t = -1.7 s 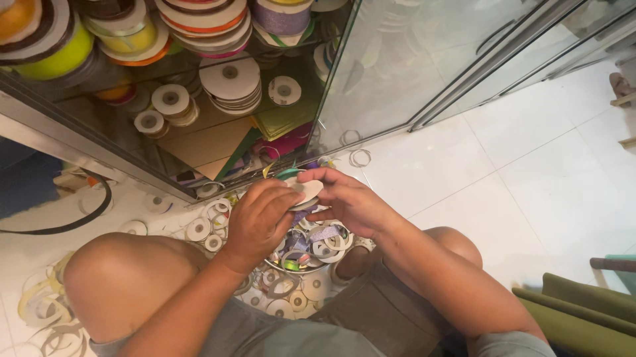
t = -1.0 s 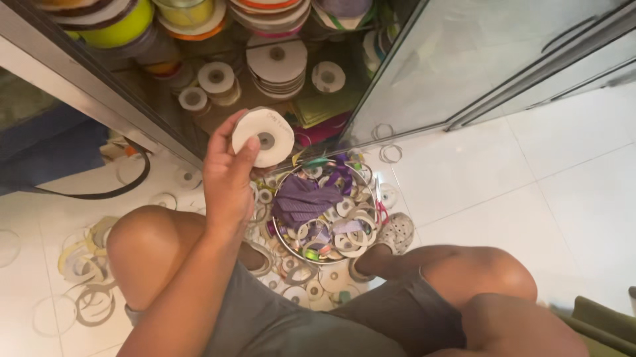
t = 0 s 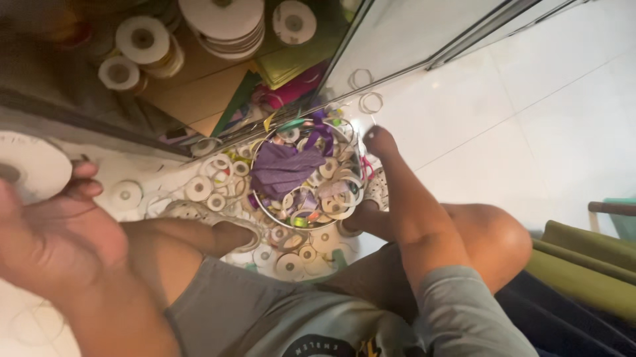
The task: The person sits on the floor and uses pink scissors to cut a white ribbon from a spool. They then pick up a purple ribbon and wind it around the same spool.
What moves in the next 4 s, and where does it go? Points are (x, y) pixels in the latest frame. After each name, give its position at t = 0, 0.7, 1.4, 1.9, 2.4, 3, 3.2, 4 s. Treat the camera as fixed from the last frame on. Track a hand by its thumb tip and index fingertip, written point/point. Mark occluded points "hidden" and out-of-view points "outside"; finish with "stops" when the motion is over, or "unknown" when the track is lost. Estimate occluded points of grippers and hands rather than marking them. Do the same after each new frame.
white cardboard spool of teal ribbon: (25, 169) (109, 116) (225, 143) (244, 170) (244, 192) (247, 190) (228, 162) (253, 157)
pink-handled scissors: (363, 161) (375, 135) (323, 133) hidden hidden hidden hidden hidden
left hand: (1, 182)/(28, 161) (118, 117)/(76, 97) (225, 154)/(216, 131) (244, 179)/(241, 157) (248, 196)/(250, 182) (246, 192)/(247, 171) (225, 162)/(220, 141) (250, 175)/(249, 162)
right hand: (366, 139)/(366, 139) (365, 153)/(371, 158) (314, 102)/(297, 89) (383, 185)/(369, 132) (337, 205)/(320, 163) (323, 223)/(310, 175) (328, 214)/(322, 164) (338, 178)/(315, 145)

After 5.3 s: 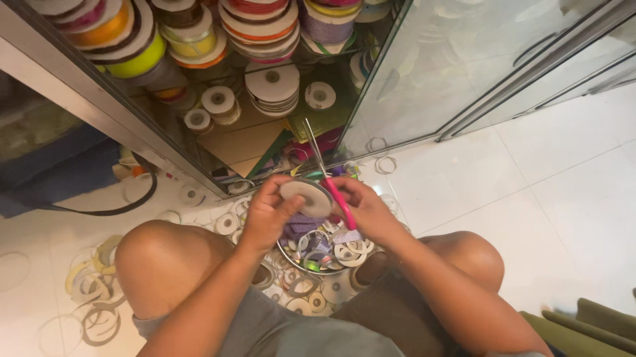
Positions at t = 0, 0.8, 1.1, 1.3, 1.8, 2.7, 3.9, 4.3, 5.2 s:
white cardboard spool of teal ribbon: (306, 199) (278, 179) (279, 184) (278, 185) (284, 190) (290, 194) (289, 201) (291, 203) (289, 211)
pink-handled scissors: (327, 178) (322, 200) (325, 198) (323, 197) (326, 199) (331, 202) (326, 205) (326, 207) (325, 217)
left hand: (302, 200)/(295, 186) (268, 182)/(267, 173) (271, 188)/(269, 179) (270, 188)/(270, 180) (278, 193)/(278, 186) (284, 201)/(285, 182) (297, 213)/(302, 196) (300, 211)/(308, 204) (295, 221)/(303, 209)
right hand: (326, 205)/(323, 184) (321, 232)/(324, 196) (326, 228)/(331, 191) (331, 222)/(332, 190) (335, 221)/(334, 192) (344, 221)/(340, 192) (333, 223)/(333, 196) (332, 226)/(334, 195) (338, 237)/(332, 206)

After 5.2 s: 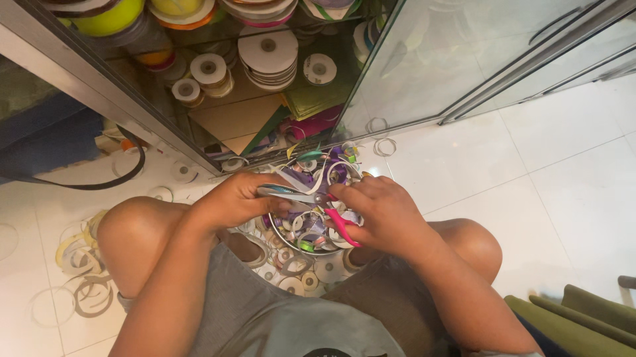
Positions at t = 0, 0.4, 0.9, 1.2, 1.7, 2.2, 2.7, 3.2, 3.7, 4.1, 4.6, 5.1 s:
white cardboard spool of teal ribbon: (284, 193) (283, 200) (290, 186) (288, 193) (288, 197) (287, 187) (286, 190) (287, 196) (317, 182) (319, 194) (322, 203) (306, 171)
pink-handled scissors: (322, 201) (318, 205) (327, 190) (323, 197) (322, 201) (327, 192) (327, 194) (327, 196) (355, 157) (353, 163) (347, 164) (354, 154)
left hand: (290, 204)/(299, 192) (292, 212)/(296, 203) (292, 192)/(295, 172) (291, 197)/(296, 182) (291, 206)/(298, 195) (287, 197)/(290, 174) (286, 197)/(293, 181) (292, 202)/(296, 190) (304, 191)/(330, 184) (292, 179)/(306, 158) (317, 194)/(322, 203) (307, 182)/(305, 167)
right hand: (334, 222)/(329, 190) (333, 224)/(326, 195) (335, 208)/(332, 183) (330, 219)/(328, 189) (326, 226)/(323, 194) (331, 208)/(330, 184) (335, 212)/(332, 185) (336, 213)/(331, 190) (333, 182)/(332, 156) (329, 193)/(334, 159) (327, 190)/(331, 160) (337, 176)/(336, 151)

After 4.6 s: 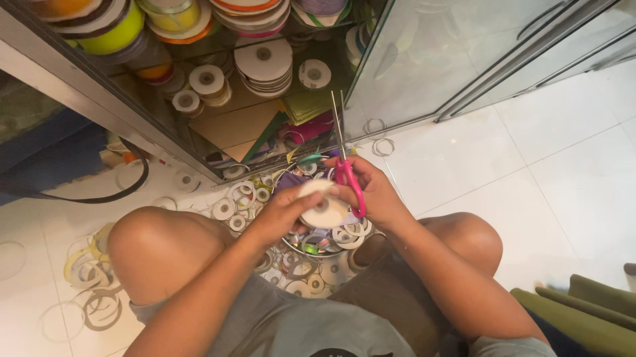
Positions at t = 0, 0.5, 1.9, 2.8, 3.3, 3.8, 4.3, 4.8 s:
white cardboard spool of teal ribbon: (322, 203) (305, 173) (291, 182) (292, 183) (293, 185) stops
pink-handled scissors: (345, 164) (351, 154) (327, 186) stops
left hand: (317, 195)/(323, 204) (306, 183)/(304, 169) (292, 187)/(288, 167) (293, 188)/(289, 173) (293, 189)/(289, 172) (291, 193)/(291, 176) (290, 195)/(289, 173) (288, 198)/(293, 174)
right hand: (327, 191)/(329, 161) (335, 176)/(333, 152) (326, 211)/(328, 174) (329, 213)/(330, 178) (328, 219)/(330, 184) (332, 210)/(334, 179) stops

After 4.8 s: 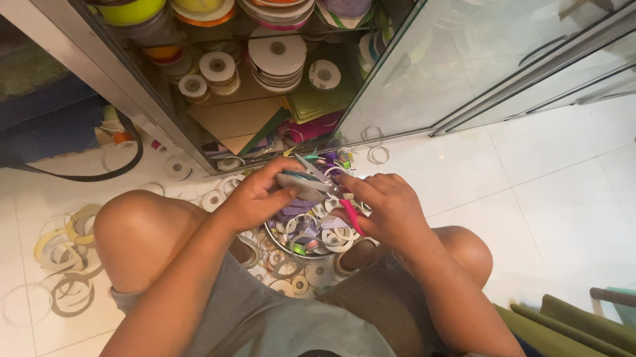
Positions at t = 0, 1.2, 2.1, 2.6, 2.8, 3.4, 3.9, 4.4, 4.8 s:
white cardboard spool of teal ribbon: (302, 185) (295, 192) (292, 193) (282, 190) (287, 194) (296, 191) (328, 174) (314, 204) (306, 192)
pink-handled scissors: (335, 190) (329, 196) (327, 199) (327, 197) (325, 202) (336, 196) (371, 157) (356, 167) (358, 163)
left hand: (292, 194)/(300, 171) (285, 202)/(293, 183) (290, 200)/(299, 189) (282, 193)/(292, 184) (287, 200)/(297, 190) (291, 194)/(300, 180) (306, 200)/(325, 176) (324, 204)/(320, 195) (311, 193)/(308, 181)
right hand: (337, 207)/(339, 180) (331, 212)/(332, 188) (331, 214)/(330, 186) (326, 221)/(328, 184) (325, 225)/(327, 187) (332, 216)/(335, 187) (342, 184)/(349, 158) (334, 196)/(337, 169) (336, 190)/(336, 167)

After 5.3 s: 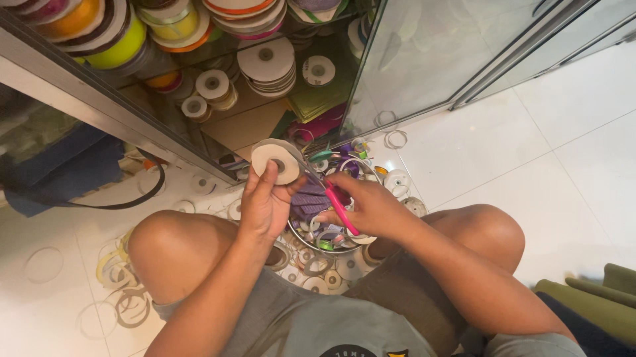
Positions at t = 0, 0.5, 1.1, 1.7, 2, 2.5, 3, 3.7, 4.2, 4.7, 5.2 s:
white cardboard spool of teal ribbon: (276, 163) (289, 168) (286, 168) (292, 172) (293, 175) (294, 181) (298, 189) (302, 200) (295, 179) (295, 188) (298, 195)
pink-handled scissors: (323, 184) (327, 181) (327, 181) (331, 177) (333, 182) (335, 186) (336, 190) (336, 198) (333, 184) (334, 188) (336, 194)
left hand: (272, 163)/(271, 153) (293, 169)/(290, 162) (291, 170)/(288, 163) (299, 174)/(295, 167) (302, 177)/(296, 167) (305, 188)/(302, 171) (303, 198)/(304, 181) (305, 210)/(309, 196) (298, 176)/(295, 168) (305, 186)/(301, 176) (313, 197)/(310, 184)
right hand: (320, 219)/(325, 186) (324, 213)/(330, 181) (326, 210)/(331, 180) (326, 208)/(333, 175) (330, 209)/(334, 179) (336, 209)/(337, 180) (337, 215)/(337, 183) (340, 224)/(335, 187) (331, 214)/(335, 179) (334, 216)/(336, 185) (338, 221)/(336, 185)

